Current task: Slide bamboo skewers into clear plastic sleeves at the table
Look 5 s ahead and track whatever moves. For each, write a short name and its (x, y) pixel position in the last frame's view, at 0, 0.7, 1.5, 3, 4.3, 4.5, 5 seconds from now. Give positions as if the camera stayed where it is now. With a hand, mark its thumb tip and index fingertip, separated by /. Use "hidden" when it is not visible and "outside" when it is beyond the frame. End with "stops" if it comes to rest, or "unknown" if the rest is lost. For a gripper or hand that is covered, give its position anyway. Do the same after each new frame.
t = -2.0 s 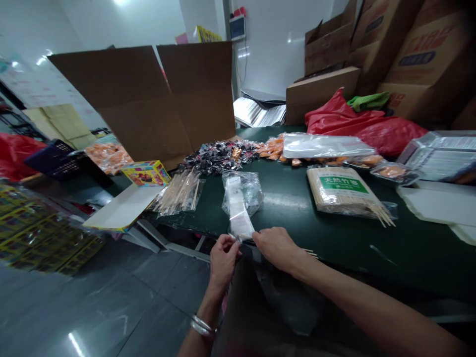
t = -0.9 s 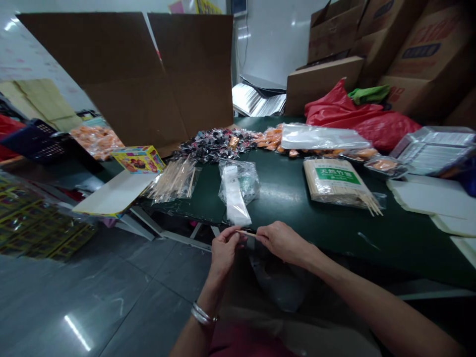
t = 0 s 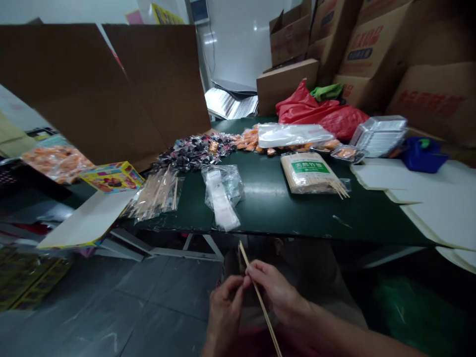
small bunch of bamboo skewers: (258, 295) (275, 294) (278, 203) (268, 221) (280, 238) (282, 236) (281, 232)
clear plastic sleeve: (242, 273) (242, 292) (255, 188) (255, 200) (246, 217) (246, 217) (260, 215)
left hand: (247, 285)/(251, 288) (242, 286)/(244, 287) (247, 205)/(245, 203) (264, 218)/(259, 216) (248, 234)/(251, 233) (253, 238)/(251, 233) (255, 240)/(250, 233)
right hand: (247, 270)/(250, 280) (269, 289)/(264, 298) (277, 204)/(267, 200) (264, 208)/(254, 204) (286, 241)/(274, 247) (286, 238)/(275, 246) (283, 235)/(273, 236)

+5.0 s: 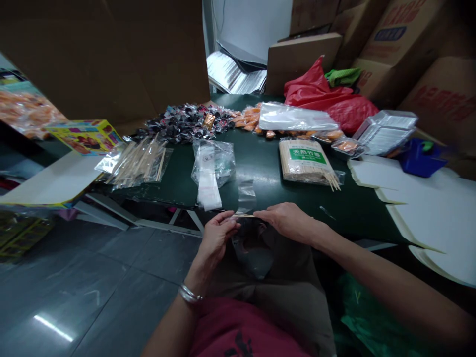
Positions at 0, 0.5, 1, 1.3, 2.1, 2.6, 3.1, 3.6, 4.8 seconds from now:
small bunch of bamboo skewers: (264, 216) (259, 236) (260, 237) (256, 238) (225, 177) (222, 173) (259, 186) (258, 227) (244, 229)
clear plastic sleeve: (245, 196) (251, 246) (246, 220) (247, 223) (223, 199) (222, 200) (220, 193) (221, 197) (220, 204)
left hand: (237, 221)/(233, 214) (244, 224)/(239, 219) (250, 239)/(250, 233) (241, 225)/(239, 226) (225, 224)/(226, 221) (222, 212)/(223, 217) (223, 208)/(225, 216) (225, 212)/(227, 215) (223, 213)/(224, 213)
right hand: (265, 218)/(256, 219) (258, 236)/(250, 234) (253, 226)/(248, 216) (251, 222)/(245, 231) (223, 175)/(224, 174) (215, 175)/(221, 171) (250, 185)/(252, 196) (242, 221)/(247, 237) (231, 212)/(233, 226)

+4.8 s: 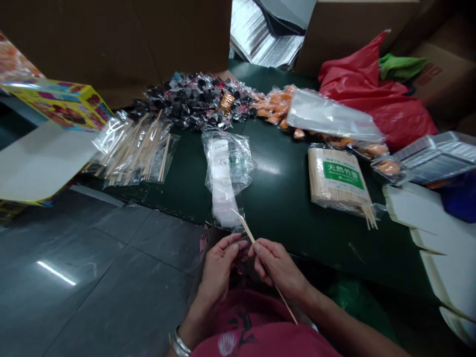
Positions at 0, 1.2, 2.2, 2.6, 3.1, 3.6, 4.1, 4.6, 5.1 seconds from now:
small bunch of bamboo skewers: (268, 270) (257, 284) (255, 282) (269, 288) (263, 281) (260, 282) (264, 278) (276, 277) (275, 283)
clear plastic sleeve: (238, 226) (233, 239) (284, 280) (258, 247) (266, 243) (270, 243) (258, 229) (260, 222) (253, 220)
left hand: (243, 243)/(241, 236) (240, 248)/(237, 237) (236, 251)/(237, 250) (233, 228)/(232, 232) (239, 232)/(239, 229) (240, 246)/(243, 240) (239, 253)/(241, 250) (241, 243)/(240, 239) (236, 245)/(234, 234)
right hand: (254, 244)/(252, 258) (243, 258)/(241, 275) (246, 257)/(242, 271) (254, 264)/(252, 280) (252, 262)/(247, 279) (250, 262)/(243, 277) (250, 250)/(245, 261) (265, 267)/(263, 282) (256, 261)/(250, 275)

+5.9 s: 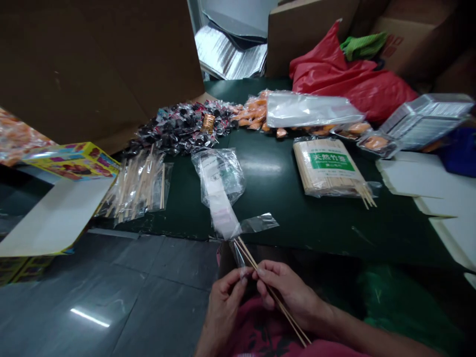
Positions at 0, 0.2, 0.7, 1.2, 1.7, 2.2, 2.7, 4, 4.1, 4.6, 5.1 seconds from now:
small bunch of bamboo skewers: (271, 291) (273, 293) (275, 260) (263, 273) (268, 215) (273, 288) (238, 283) (236, 268) (205, 244) (128, 184) hidden
clear plastic sleeve: (244, 236) (243, 261) (276, 257) (260, 266) (261, 205) (269, 280) (236, 277) (232, 264) (216, 276) (127, 182) hidden
left hand: (249, 277)/(255, 271) (261, 300)/(270, 305) (244, 267)/(242, 271) (253, 198)/(252, 204) (245, 164)/(245, 170) (235, 192)/(238, 204) (174, 300)/(178, 269) (196, 239)/(203, 239) (197, 250)/(199, 251) (124, 158)/(132, 156) (211, 215)/(220, 210)
right hand: (255, 266)/(255, 277) (273, 299)/(276, 301) (273, 293)/(277, 274) (296, 235)/(281, 202) (262, 189)/(256, 197) (251, 208)/(243, 225) (218, 218)/(215, 229) (214, 241)/(204, 245) (216, 264)/(209, 266) (244, 238)/(240, 233) (275, 230)/(272, 233)

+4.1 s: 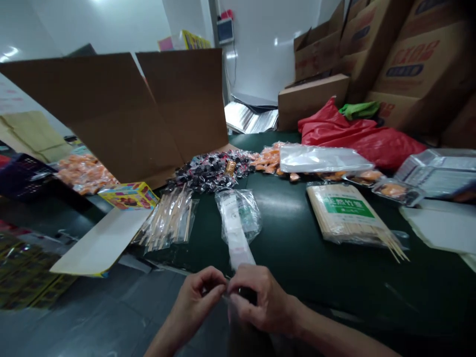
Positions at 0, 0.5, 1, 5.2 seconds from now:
small bunch of bamboo skewers: (227, 278) (166, 216) hidden hidden
clear plastic sleeve: (237, 315) (166, 214) hidden hidden
bag of clear plastic sleeves: (237, 221) (237, 221) (238, 222) (147, 162)
left hand: (220, 284)/(221, 286) (169, 195)/(173, 193) (233, 251)/(241, 247) (121, 154)/(123, 150)
right hand: (237, 301)/(230, 302) (264, 281)/(259, 274) (296, 275)/(293, 278) (180, 186)/(177, 188)

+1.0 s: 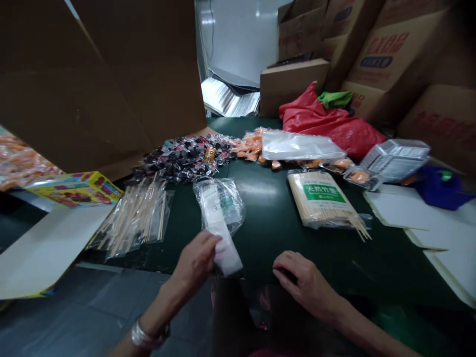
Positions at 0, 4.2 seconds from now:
bag of clear plastic sleeves: (219, 216) (101, 146)
left hand: (214, 249)/(223, 243) (53, 133)/(57, 129)
right hand: (279, 266)/(277, 269) (148, 177)/(144, 179)

